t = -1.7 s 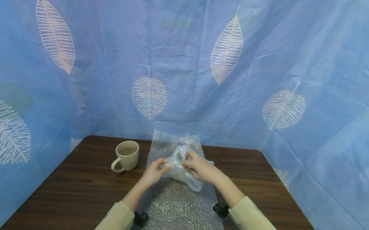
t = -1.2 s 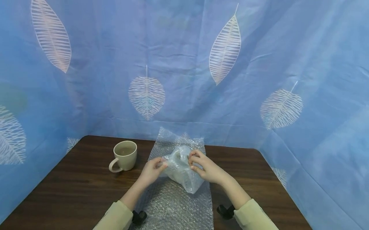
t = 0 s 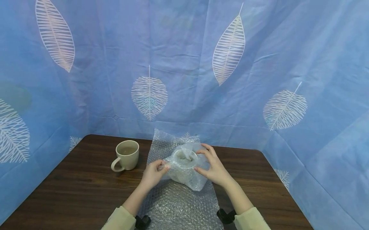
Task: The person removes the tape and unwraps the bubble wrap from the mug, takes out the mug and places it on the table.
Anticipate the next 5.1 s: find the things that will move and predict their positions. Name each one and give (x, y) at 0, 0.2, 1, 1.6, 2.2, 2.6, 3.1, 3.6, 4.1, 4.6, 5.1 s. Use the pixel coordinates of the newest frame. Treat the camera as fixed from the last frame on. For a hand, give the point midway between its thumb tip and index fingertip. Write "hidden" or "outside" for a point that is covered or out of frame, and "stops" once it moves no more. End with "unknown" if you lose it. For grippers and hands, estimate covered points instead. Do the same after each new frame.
clear bubble wrap sheet: (188, 172) (188, 173) (189, 173) (191, 173) (191, 174) (191, 175) (190, 175) (190, 177) (190, 179) stops
left hand: (173, 167) (173, 167) (174, 168) (174, 164) (176, 161) (176, 164) (171, 174) (168, 186) (166, 191) (166, 192) (164, 189)
right hand: (199, 160) (201, 159) (207, 162) (213, 165) (216, 174) (219, 173) (223, 173) (223, 183) (219, 191) (217, 197) (216, 198)

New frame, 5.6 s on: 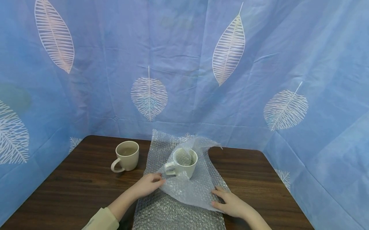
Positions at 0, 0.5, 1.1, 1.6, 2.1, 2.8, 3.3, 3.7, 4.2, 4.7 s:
left hand: (169, 183) (171, 187) (171, 193) (171, 196) unknown

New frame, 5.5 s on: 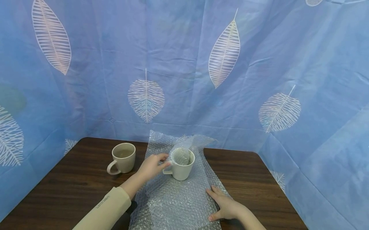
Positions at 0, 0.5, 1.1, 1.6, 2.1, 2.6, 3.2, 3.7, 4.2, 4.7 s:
left hand: (174, 160) (174, 160) (171, 155) (167, 151) (161, 150) (160, 154) (160, 153) (163, 152) (164, 156) (165, 163)

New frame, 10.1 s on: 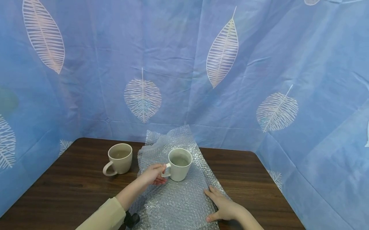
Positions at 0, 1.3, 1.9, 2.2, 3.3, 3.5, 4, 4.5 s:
white mug with angular handle: (180, 164) (176, 162) (169, 159) (165, 156) (150, 152) (146, 151) (136, 147) (127, 145)
left hand: (169, 170) (165, 168) (158, 165) (154, 164) (137, 162) (134, 161) (124, 158) (115, 156)

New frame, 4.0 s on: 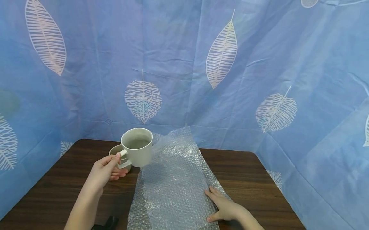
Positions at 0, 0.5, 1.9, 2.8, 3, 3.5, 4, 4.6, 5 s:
white mug with angular handle: (137, 148) (128, 145) (94, 140) (87, 143) (85, 144) (86, 148) (87, 152) (87, 156) (87, 157)
left hand: (125, 159) (116, 157) (86, 155) (80, 157) (79, 158) (81, 160) (83, 163) (82, 167) (83, 168)

